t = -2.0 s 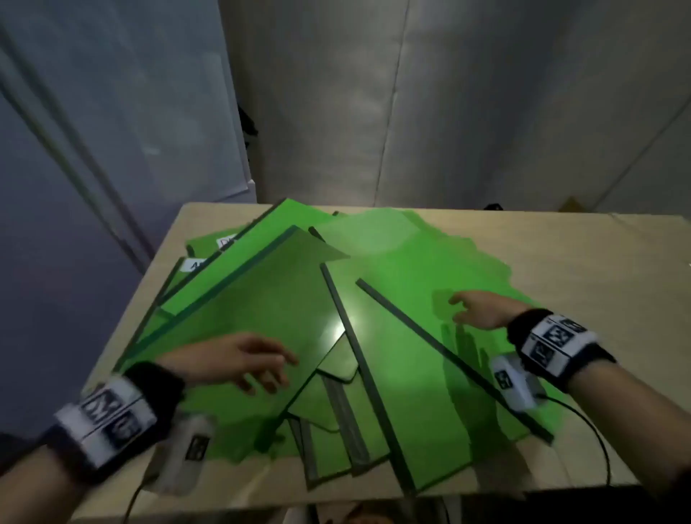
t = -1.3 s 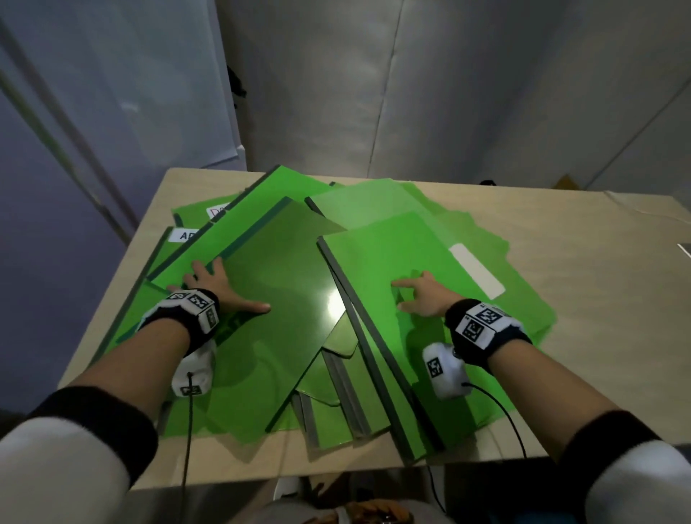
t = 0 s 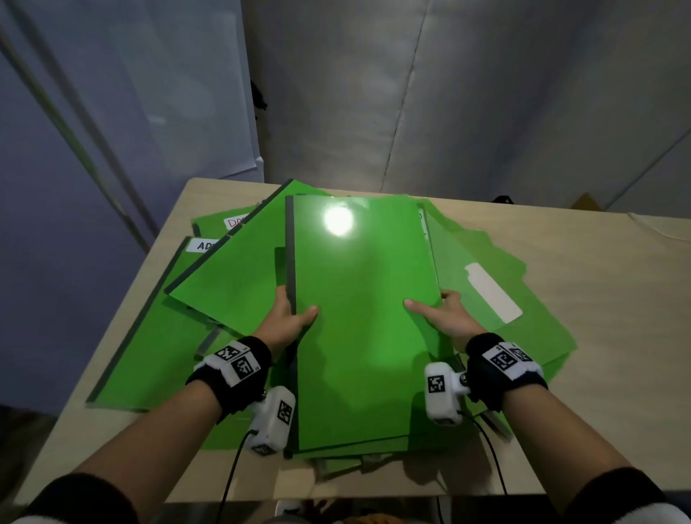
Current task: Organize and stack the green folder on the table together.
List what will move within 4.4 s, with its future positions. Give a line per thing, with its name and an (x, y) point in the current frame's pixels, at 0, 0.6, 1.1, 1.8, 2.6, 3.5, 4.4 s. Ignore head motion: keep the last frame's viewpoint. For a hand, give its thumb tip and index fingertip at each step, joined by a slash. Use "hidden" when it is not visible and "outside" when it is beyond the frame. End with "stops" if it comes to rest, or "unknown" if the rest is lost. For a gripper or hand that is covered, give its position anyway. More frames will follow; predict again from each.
glossy green folder (top of stack): (362, 322) (391, 283) (371, 288) (319, 323) (302, 296) (306, 303) (327, 302)
bright green folder: (240, 272) (282, 270) (280, 272) hidden hidden hidden hidden
green folder labeled Permits: (459, 276) (459, 276) (459, 276) (464, 293) (422, 314) (401, 304) (403, 261)
left hand: (317, 307)/(295, 286) (261, 268)/(222, 238) (276, 278)/(249, 260) (288, 322)/(262, 305) (259, 276)/(238, 283) (259, 291)/(253, 300) (286, 299)/(249, 287)
right hand: (403, 305)/(437, 297) (422, 261)/(456, 261) (404, 269)/(434, 271) (433, 294)/(438, 271) (424, 313)/(480, 306) (409, 309)/(424, 299) (381, 299)/(415, 277)

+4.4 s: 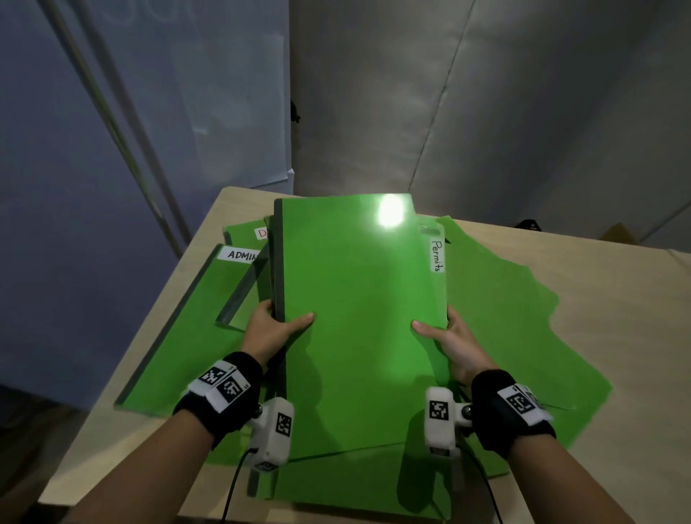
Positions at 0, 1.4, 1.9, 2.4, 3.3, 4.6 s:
glossy green folder (top of stack): (354, 322) (399, 215) (406, 352) (413, 363) (372, 320) (371, 324)
olive green folder: (246, 297) (246, 297) (246, 297) (246, 297) (246, 297) (298, 278)
left hand: (315, 316)/(277, 300) (344, 236)/(314, 222) (316, 334)/(302, 323) (323, 354)/(328, 347) (325, 294)/(309, 283) (288, 310)/(292, 305)
right hand: (410, 324)/(445, 303) (441, 244)/(467, 220) (452, 342)/(485, 331) (456, 356)/(488, 349) (423, 320)/(465, 302) (415, 312)/(446, 316)

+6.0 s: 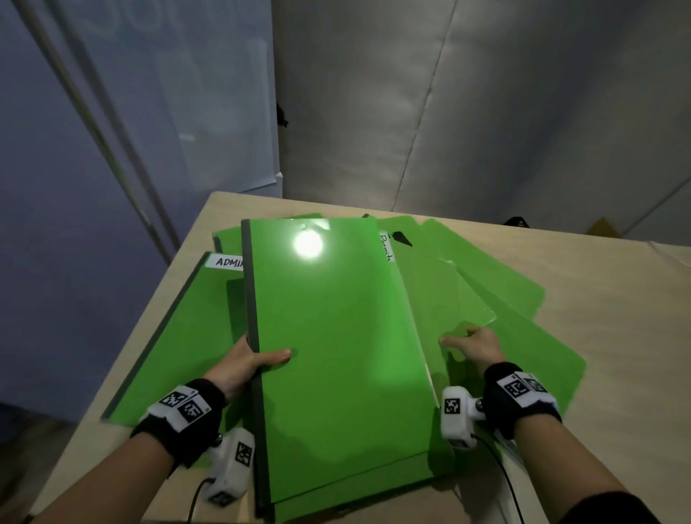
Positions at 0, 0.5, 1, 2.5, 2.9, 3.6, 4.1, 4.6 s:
glossy green folder (top of stack): (337, 346) (340, 341) (340, 318) (325, 335) (328, 340) (276, 314) (341, 365) (337, 349)
green folder with black marks: (437, 297) (448, 291) (442, 281) hidden hidden hidden hidden hidden
green folder with scribbled label: (540, 357) (540, 357) hidden (476, 353) (457, 330) (444, 337) (431, 352) hidden
left hand: (302, 351)/(285, 328) (301, 343)/(281, 331) (310, 322)/(287, 315) (287, 333)/(269, 328) (281, 350)/(277, 344) (222, 320)/(226, 323) (305, 345)/(278, 344) (295, 344)/(294, 337)
right hand: (436, 344)/(454, 339) (419, 327)/(416, 311) (438, 301)/(479, 289) (454, 357)/(464, 313) (418, 335)/(445, 308) (437, 346)/(476, 313) (433, 319)/(438, 336) (420, 396)/(422, 354)

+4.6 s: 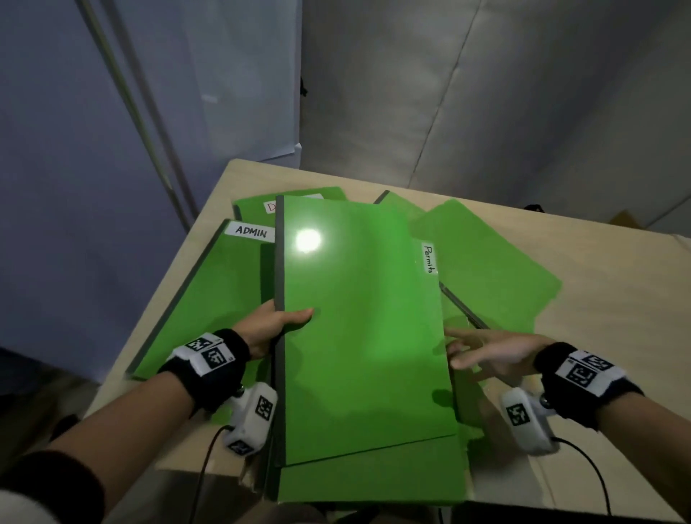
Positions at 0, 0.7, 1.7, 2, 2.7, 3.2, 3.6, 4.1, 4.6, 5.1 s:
glossy green folder (top of stack): (358, 322) (360, 306) (402, 320) (378, 325) (337, 296) (343, 290) (355, 281) (349, 263) (340, 256) (330, 253)
green folder labeled ADMIN: (216, 297) (216, 297) (253, 324) (255, 342) hidden hidden hidden hidden hidden hidden
plain green folder: (491, 265) (491, 265) (491, 265) (491, 265) (491, 265) (491, 265) (491, 265) (492, 249) (443, 271) (420, 277)
left hand: (317, 314)/(315, 308) (316, 305)/(305, 280) (244, 304)/(221, 280) (265, 322)/(248, 306) (296, 305)/(254, 314) (307, 306)/(280, 310) (312, 300)/(279, 282) (300, 282)/(292, 273) (284, 279)/(281, 271) (278, 276)/(276, 274)
right hand: (443, 371)/(440, 332) (411, 313)/(442, 300) (447, 323)/(470, 321) (420, 328)/(453, 323) (381, 311)/(415, 302) (382, 312)/(420, 290) (400, 306)/(432, 289) (455, 281)/(460, 266) (431, 294)/(456, 263) (418, 289)/(458, 279)

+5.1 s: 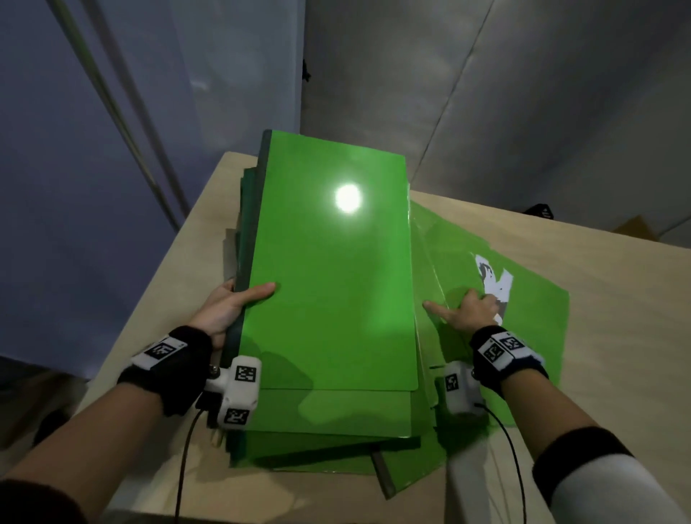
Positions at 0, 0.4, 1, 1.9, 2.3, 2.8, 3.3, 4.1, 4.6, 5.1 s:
glossy green folder (top of stack): (329, 265) (337, 283) (342, 285) (378, 304) (414, 277) (391, 289) (353, 279) (341, 279) (343, 268) (357, 274)
green folder labeled DOCUMENT: (214, 297) (214, 297) (214, 297) (214, 297) (270, 267) (286, 248) hidden hidden hidden hidden
green folder with torn label: (518, 319) (518, 319) (513, 318) (535, 330) (535, 330) (535, 330) (535, 322) (488, 347) (473, 336) (451, 360)
left hand: (271, 291)/(270, 286) (292, 288)/(279, 284) (303, 289)/(278, 275) (283, 288)/(271, 287) (291, 326)/(264, 301) (321, 289)/(307, 299) (320, 321)/(307, 318) (308, 318)/(293, 320) (312, 304)/(299, 316) (331, 299)/(318, 305)
right hand: (423, 305)/(466, 295) (414, 286)/(418, 300) (445, 312)/(493, 304) (426, 333)/(465, 324) (450, 306)/(470, 311) (431, 315)/(461, 315) (431, 289)/(437, 281) (461, 311)/(487, 286) (448, 299)/(495, 286) (442, 301)/(435, 322)

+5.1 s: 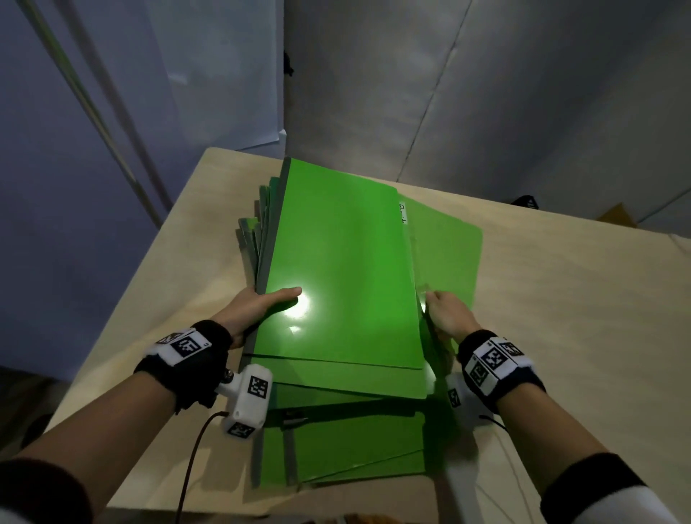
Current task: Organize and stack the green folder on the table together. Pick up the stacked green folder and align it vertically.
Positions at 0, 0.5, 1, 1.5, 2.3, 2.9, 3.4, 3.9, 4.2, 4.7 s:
glossy green folder (top of stack): (340, 265) (348, 269) (350, 276) (373, 237) (449, 105) (453, 104) (413, 163) (407, 176) (403, 181) (429, 183)
left hand: (314, 289)/(303, 297) (310, 299)/(270, 273) (312, 294)/(292, 272) (321, 270)/(281, 241) (342, 169)/(302, 105) (353, 174)/(319, 121) (335, 214)/(316, 153) (339, 197)/(307, 137) (356, 170)/(312, 126) (368, 168)/(335, 110)
right hand: (427, 290)/(420, 311) (449, 282)/(472, 292) (423, 259)/(418, 269) (412, 273)/(435, 260) (476, 190)/(536, 140) (459, 205)/(501, 153) (441, 223)/(484, 170) (451, 213)/(495, 178) (465, 186)/(519, 151) (482, 185)/(551, 139)

